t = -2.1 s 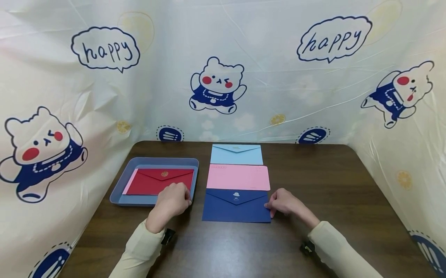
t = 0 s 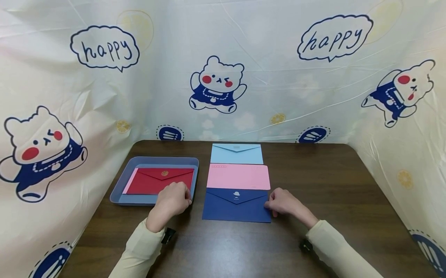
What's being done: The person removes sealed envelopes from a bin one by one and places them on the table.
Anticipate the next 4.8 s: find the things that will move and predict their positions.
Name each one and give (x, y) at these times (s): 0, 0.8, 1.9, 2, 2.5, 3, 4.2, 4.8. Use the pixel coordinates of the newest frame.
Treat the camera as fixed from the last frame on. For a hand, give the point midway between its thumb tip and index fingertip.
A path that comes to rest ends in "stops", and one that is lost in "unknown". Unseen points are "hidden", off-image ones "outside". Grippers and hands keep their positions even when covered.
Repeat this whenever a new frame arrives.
left hand: (184, 204) (184, 205) (184, 204) (184, 204) (184, 204) (184, 205) (161, 182) (142, 179)
right hand: (263, 208) (263, 209) (263, 208) (263, 209) (263, 209) (262, 205) (246, 184) (225, 178)

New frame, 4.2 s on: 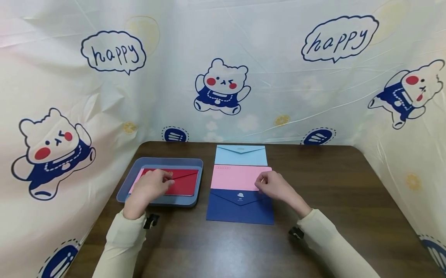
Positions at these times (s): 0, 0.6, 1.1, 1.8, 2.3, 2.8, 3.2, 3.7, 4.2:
left hand: (166, 182) (147, 179) (137, 174) stops
right hand: (250, 185) (228, 179) (213, 171) (186, 178) (178, 181) stops

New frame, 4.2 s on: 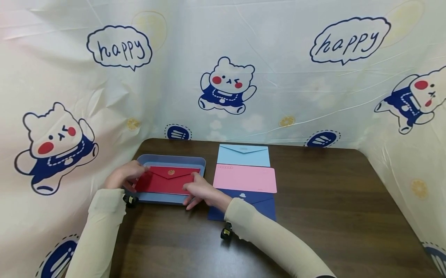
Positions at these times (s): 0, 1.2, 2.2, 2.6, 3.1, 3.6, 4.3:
right hand: (179, 181) (176, 183) (188, 174) (191, 174) (193, 176) (191, 178) (195, 181)

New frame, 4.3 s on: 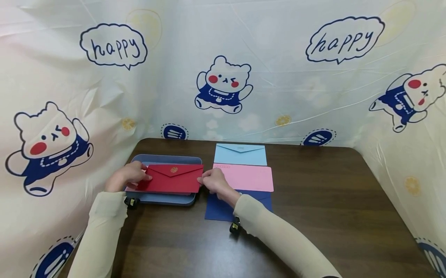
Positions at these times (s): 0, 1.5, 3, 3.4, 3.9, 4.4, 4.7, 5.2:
red envelope with gold seal: (171, 178) (177, 177) (187, 178) (190, 180) (194, 179) (199, 180) (202, 180) (205, 180)
left hand: (141, 175) (185, 197) (186, 203) stops
right hand: (191, 181) (198, 180) (209, 181) (214, 183) (218, 183) (223, 184) (225, 184) (229, 184)

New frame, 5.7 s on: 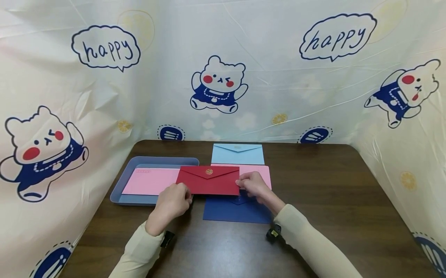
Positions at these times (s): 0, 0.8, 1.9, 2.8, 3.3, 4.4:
red envelope with gold seal: (208, 180) (214, 181) (221, 182) (226, 182) (229, 183) (242, 184)
right hand: (230, 183) (237, 185) (244, 187) (250, 186) (252, 186) (264, 186)

